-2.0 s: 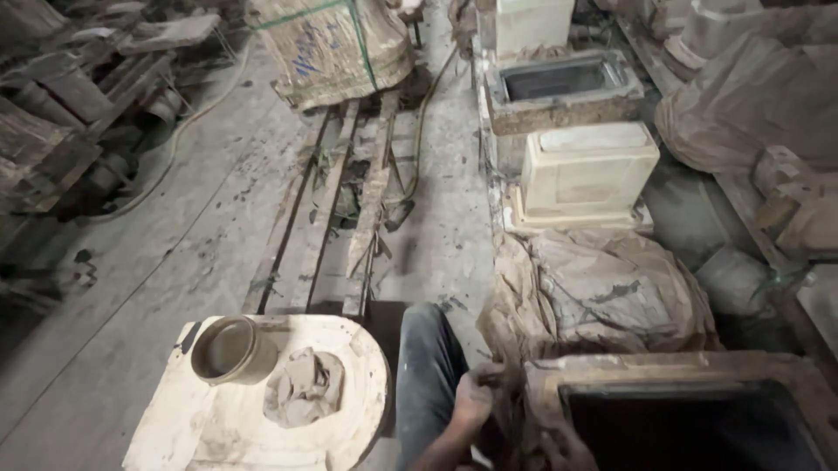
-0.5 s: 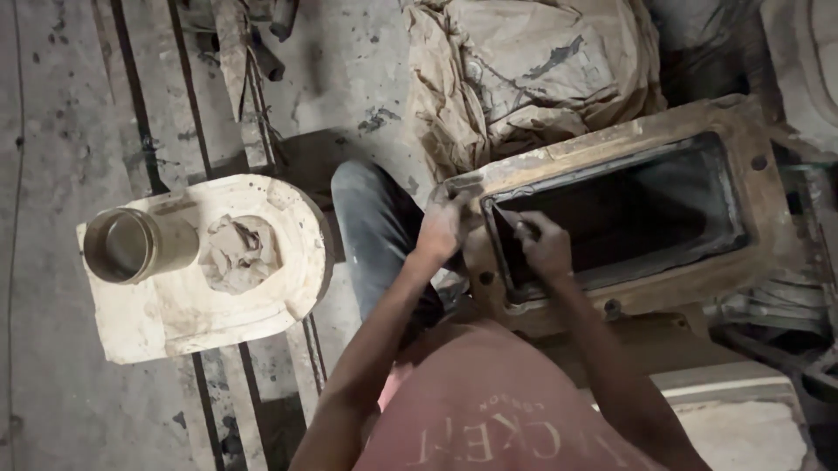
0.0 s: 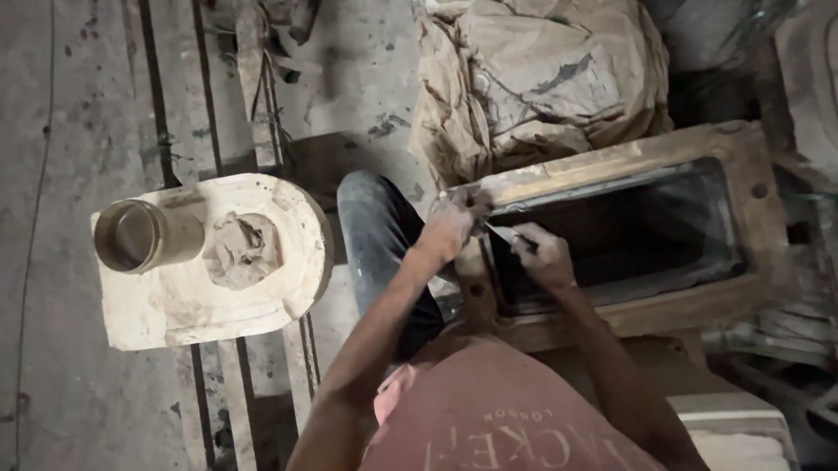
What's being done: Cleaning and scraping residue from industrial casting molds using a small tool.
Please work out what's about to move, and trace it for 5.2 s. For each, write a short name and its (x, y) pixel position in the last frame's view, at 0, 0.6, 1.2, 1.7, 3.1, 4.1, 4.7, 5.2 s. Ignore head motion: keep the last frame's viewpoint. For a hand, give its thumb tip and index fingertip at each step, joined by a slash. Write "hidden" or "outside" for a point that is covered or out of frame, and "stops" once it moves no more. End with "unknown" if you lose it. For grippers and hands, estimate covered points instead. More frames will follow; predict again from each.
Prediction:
small trimming knife: (507, 235) (579, 229) (712, 202) (686, 215) (695, 198) (700, 201) (583, 261) (689, 219)
small flat clay-covered scraper: (477, 204) (469, 198) (462, 192) (464, 191) (467, 191) (510, 190) (540, 227) (466, 196)
left hand: (473, 221)/(488, 205) (393, 186)/(394, 151) (441, 200)/(442, 188) (451, 195)/(449, 185) (461, 194)/(454, 185) (515, 198)/(515, 184) (555, 239)/(556, 229) (471, 200)/(475, 194)
right hand: (515, 238)/(514, 233) (576, 234)/(582, 224) (714, 199)/(724, 185) (685, 219)/(688, 205) (688, 203)/(693, 195) (699, 205)/(707, 194) (584, 267)/(587, 254) (690, 227)/(696, 222)

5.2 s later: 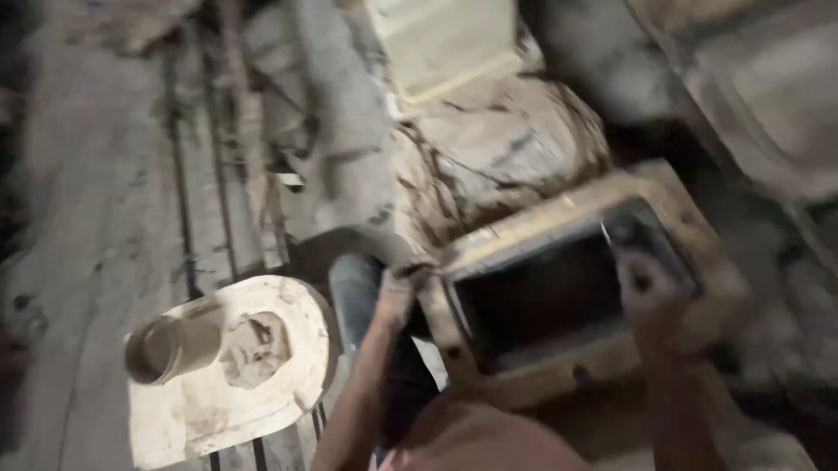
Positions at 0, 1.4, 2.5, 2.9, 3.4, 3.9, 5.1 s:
small trimming knife: (617, 254) hidden (575, 270) (567, 277) (594, 301) stops
small flat clay-covered scraper: (424, 267) (465, 303) hidden hidden (604, 175) (632, 177) (552, 205)
left hand: (429, 269)/(432, 264) (479, 317)/(473, 306) (393, 250)/(398, 241) (537, 267)/(538, 262) (579, 179)/(585, 172) (609, 180)/(637, 180) (537, 214)/(546, 213)
right hand: (619, 261)/(623, 255) (490, 350)/(489, 322) (576, 284)/(584, 286) (572, 273)/(575, 267) (590, 294)/(606, 284) (586, 294)/(603, 285) (582, 294)/(596, 285)

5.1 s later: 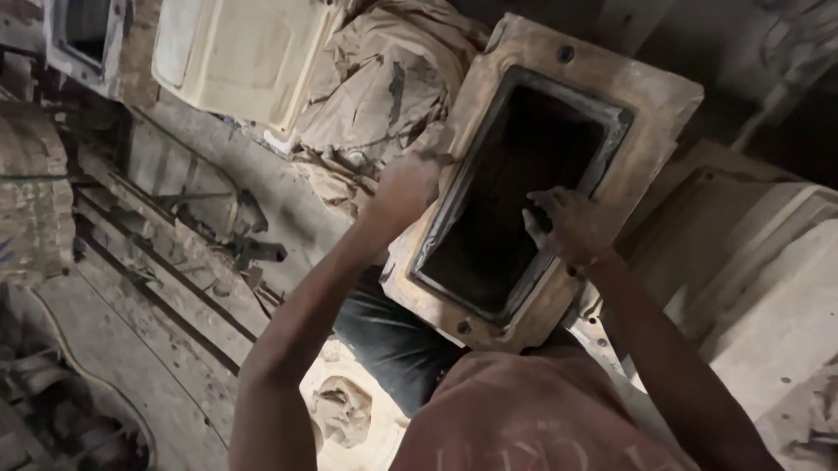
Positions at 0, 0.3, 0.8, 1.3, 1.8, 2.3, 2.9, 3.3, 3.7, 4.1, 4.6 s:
small trimming knife: (537, 216) (536, 216) (534, 219) (503, 253) (471, 288) (543, 120) (495, 195) (464, 264) (453, 291) (445, 305) (459, 315)
small flat clay-covered scraper: (441, 157) (422, 206) (396, 263) (413, 275) (432, 288) (382, 309) (393, 320) (399, 330) (403, 332) (406, 349) hidden
left hand: (434, 176)/(443, 167) (413, 218)/(432, 204) (388, 278)/(403, 262) (420, 332)/(418, 303) (425, 287)/(395, 264) (385, 311)/(397, 311) (394, 322)/(396, 314) (395, 335)/(401, 327) (401, 340)/(404, 331) (403, 350)/(409, 343) (443, 346)/(422, 338)
right hand: (527, 213)/(533, 195) (524, 213)/(531, 199) (522, 216)/(527, 203) (457, 337)/(456, 301) (480, 293)/(476, 280) (540, 123)/(531, 103) (492, 203)/(482, 187) (460, 271)/(453, 250) (452, 298)/(442, 281) (448, 309)/(435, 299) (472, 304)/(458, 309)

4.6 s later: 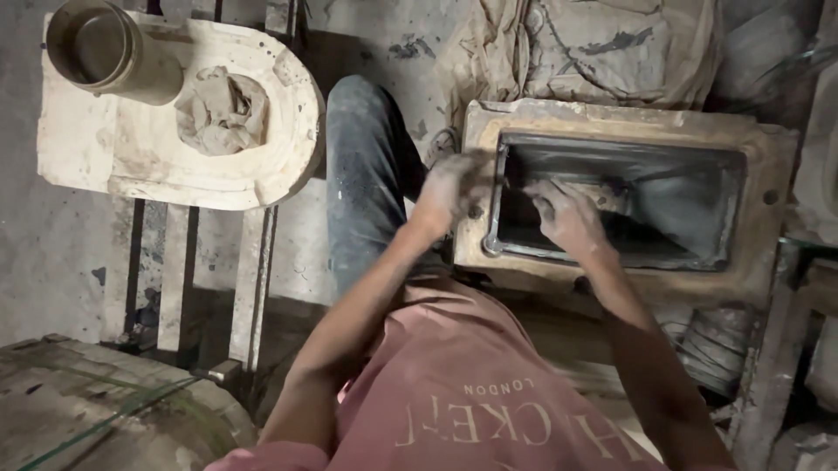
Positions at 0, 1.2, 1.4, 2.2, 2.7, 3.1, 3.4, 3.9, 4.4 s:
small trimming knife: (521, 192) (528, 151) (524, 153) (521, 212) (518, 230) (511, 234) (510, 233) (540, 228) (528, 215)
small flat clay-covered scraper: hidden (436, 155) (438, 156) (463, 185) (463, 181) (462, 180) (463, 180) hidden hidden
left hand: (486, 189)/(481, 164) (427, 159)/(439, 171) (432, 161)/(441, 173) (468, 190)/(465, 181) (464, 186)/(464, 181) (465, 184)/(465, 182) (467, 183)/(467, 182) (483, 196)/(481, 190) (483, 228)/(496, 215)
right hand: (541, 200)/(531, 188) (544, 168)/(531, 148) (544, 170)/(532, 152) (545, 219)/(529, 209) (552, 236)/(526, 225) (550, 234)/(522, 228) (544, 231)/(522, 227) (573, 216)/(548, 223) (556, 213)/(540, 210)

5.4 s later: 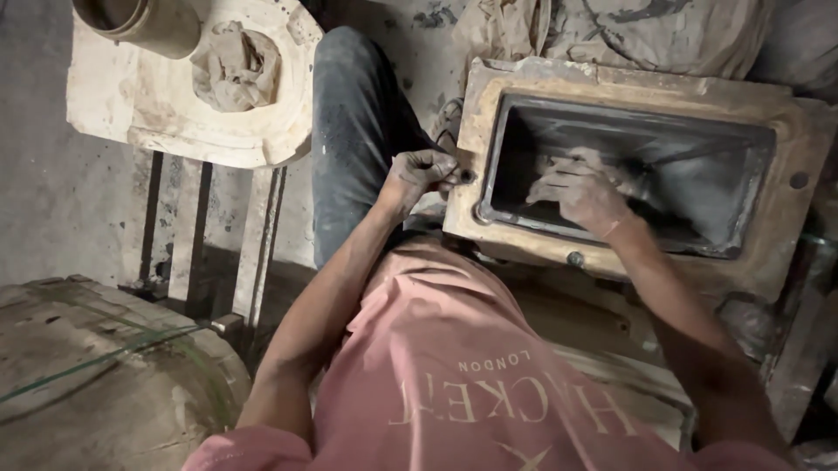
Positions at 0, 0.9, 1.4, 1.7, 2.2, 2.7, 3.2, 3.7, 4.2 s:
small trimming knife: (525, 205) (533, 210) (501, 189) (545, 159) (634, 155) (749, 95) (762, 103) (728, 183) (752, 46)
small flat clay-covered scraper: (453, 170) hidden hidden hidden hidden hidden (707, 55) (728, 54) (754, 51)
left hand: (448, 161)/(454, 166) (456, 201)/(477, 185) (407, 49)/(413, 64) (384, 32)/(406, 8) outside (688, 97)/(744, 94) (724, 61)/(722, 67) (744, 48)/(742, 63) (756, 42)/(782, 51)
right hand: (561, 194)/(538, 198) (553, 212)/(544, 200) (511, 188)/(514, 176) (539, 176)/(556, 165) (618, 164)/(630, 172) (730, 95)/(739, 103) (752, 109)/(769, 109) (725, 185)/(739, 186) (741, 55)/(763, 55)

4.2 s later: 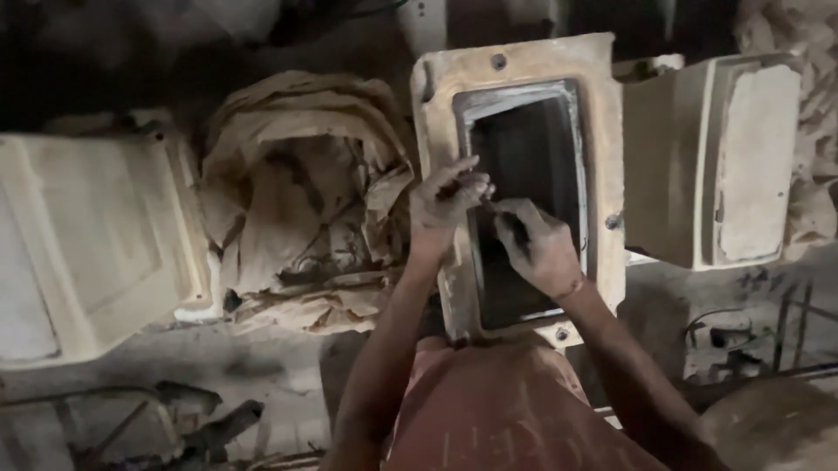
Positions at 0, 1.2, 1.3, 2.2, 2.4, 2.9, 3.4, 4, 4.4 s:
small trimming knife: (498, 209) (506, 66) (517, 63) (591, 59) (584, 117) (496, 214) (474, 230) (479, 123) (534, 116)
small flat clay-covered scraper: (477, 187) (409, 200) (412, 201) (425, 194) (441, 211) (361, 190) (382, 184) (402, 178) (403, 174)
left hand: (469, 189)/(467, 161) (400, 200)/(404, 193) (406, 199)/(410, 193) (409, 199)/(419, 189) (438, 212)/(440, 197) (359, 198)/(363, 185) (384, 180)/(371, 163) (395, 195)/(396, 179) (390, 186)/(400, 185)
right hand: (508, 216)/(507, 199) (526, 94)/(536, 98) (534, 89)/(543, 93) (593, 75)/(586, 62) (588, 130)/(585, 121) (502, 236)/(502, 222) (478, 236)/(479, 221) (486, 132)/(485, 120) (539, 123)/(541, 113)

